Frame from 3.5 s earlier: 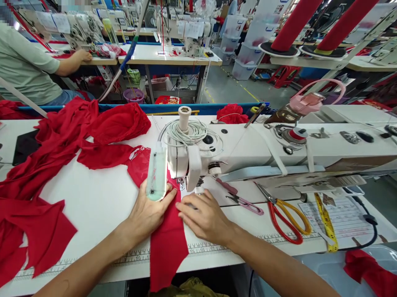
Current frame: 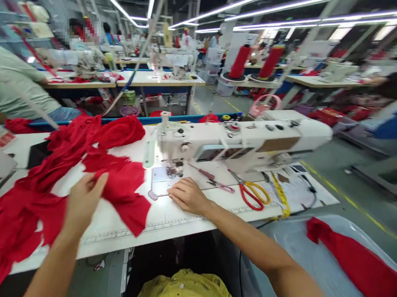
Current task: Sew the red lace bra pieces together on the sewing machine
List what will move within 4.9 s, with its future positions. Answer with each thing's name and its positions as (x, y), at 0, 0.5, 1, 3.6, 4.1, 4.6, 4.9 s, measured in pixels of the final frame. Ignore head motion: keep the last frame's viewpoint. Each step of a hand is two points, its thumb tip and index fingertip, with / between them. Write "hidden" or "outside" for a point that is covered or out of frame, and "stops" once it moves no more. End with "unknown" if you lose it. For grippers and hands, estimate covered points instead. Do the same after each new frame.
red fabric bra piece: hidden hidden outside (327, 243) stops
small red ribbon loop with white label: hidden hidden hidden hidden (189, 190) (166, 210) (166, 214)

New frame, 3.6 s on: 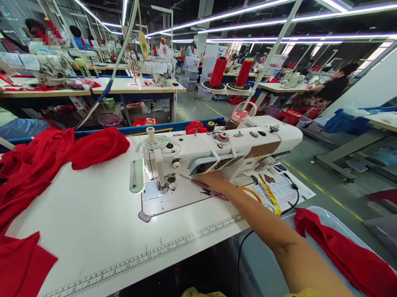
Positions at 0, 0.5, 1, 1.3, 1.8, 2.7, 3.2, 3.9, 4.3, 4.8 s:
small red ribbon loop with white label: hidden (184, 207) (161, 236) (162, 242) (163, 242) (161, 228) (168, 224) (173, 221) (168, 226) (170, 236)
pink thread snips: (215, 195) (215, 195) (215, 195) (215, 195) (215, 195) (204, 205) (170, 230) (172, 228) (176, 227) (181, 227)

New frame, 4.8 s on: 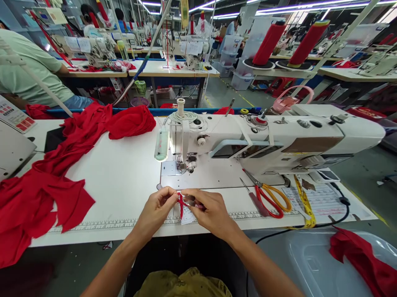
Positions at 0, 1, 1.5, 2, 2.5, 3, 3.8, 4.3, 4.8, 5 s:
small red ribbon loop with white label: (183, 207) (179, 210) (176, 207) (176, 181) (179, 182) (179, 182) (178, 181) (179, 183) (174, 179) (175, 179)
pink thread snips: (194, 203) (189, 200) (190, 189) (188, 187) (186, 185) (185, 184) (188, 177) (188, 176) (183, 175) (182, 176)
left hand: (181, 193)/(180, 201) (179, 193)/(178, 203) (176, 192)/(174, 202) (175, 186)/(177, 181) (174, 187)/(180, 181) (173, 187)/(180, 181) (173, 187)/(179, 180) (176, 176)/(174, 176) (176, 169)/(170, 166) (176, 169)/(170, 167)
right hand: (192, 202)/(179, 195) (179, 198)/(183, 202) (178, 192)/(178, 193) (179, 173)/(179, 180) (193, 181)/(177, 175) (190, 183)/(176, 176) (184, 178)/(183, 174) stops

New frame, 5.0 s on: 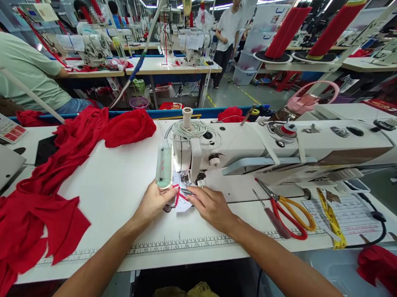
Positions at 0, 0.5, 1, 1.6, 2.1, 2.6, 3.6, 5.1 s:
small red ribbon loop with white label: (180, 198) (181, 198) (181, 198) (185, 205) (185, 208) (184, 208) (179, 196) (180, 195)
pink thread snips: (189, 193) (189, 193) (193, 195) (192, 200) (194, 200) (193, 200) (186, 199) (185, 206)
left hand: (181, 186)/(173, 182) (183, 186)/(175, 184) (183, 186)/(174, 183) (187, 196)/(181, 187) (184, 194)/(179, 184) (184, 194)/(178, 182) (178, 187)/(168, 173) (174, 198)/(178, 192)
right hand: (190, 195)/(186, 189) (190, 194)/(187, 189) (190, 194)/(186, 190) (195, 197)/(184, 194) (191, 199)/(188, 197) (191, 199)/(188, 197) (194, 197)/(179, 188) (192, 205)/(180, 187)

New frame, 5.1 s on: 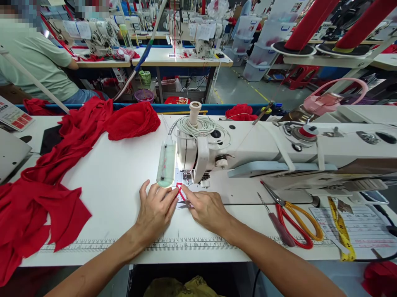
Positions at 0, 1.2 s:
left hand: (175, 196)/(179, 190) (166, 196)/(183, 187)

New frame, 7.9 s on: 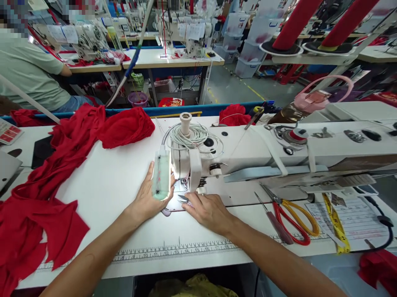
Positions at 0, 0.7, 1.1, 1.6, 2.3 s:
small red ribbon loop with white label: hidden (164, 199) (170, 221) (175, 225) (171, 223)
pink thread snips: (184, 200) (185, 202) (192, 204) (190, 210) (188, 205)
right hand: (184, 204)/(187, 199) (185, 206)/(184, 197) (186, 208)/(187, 203) (184, 214)/(185, 210) (186, 207)/(188, 209)

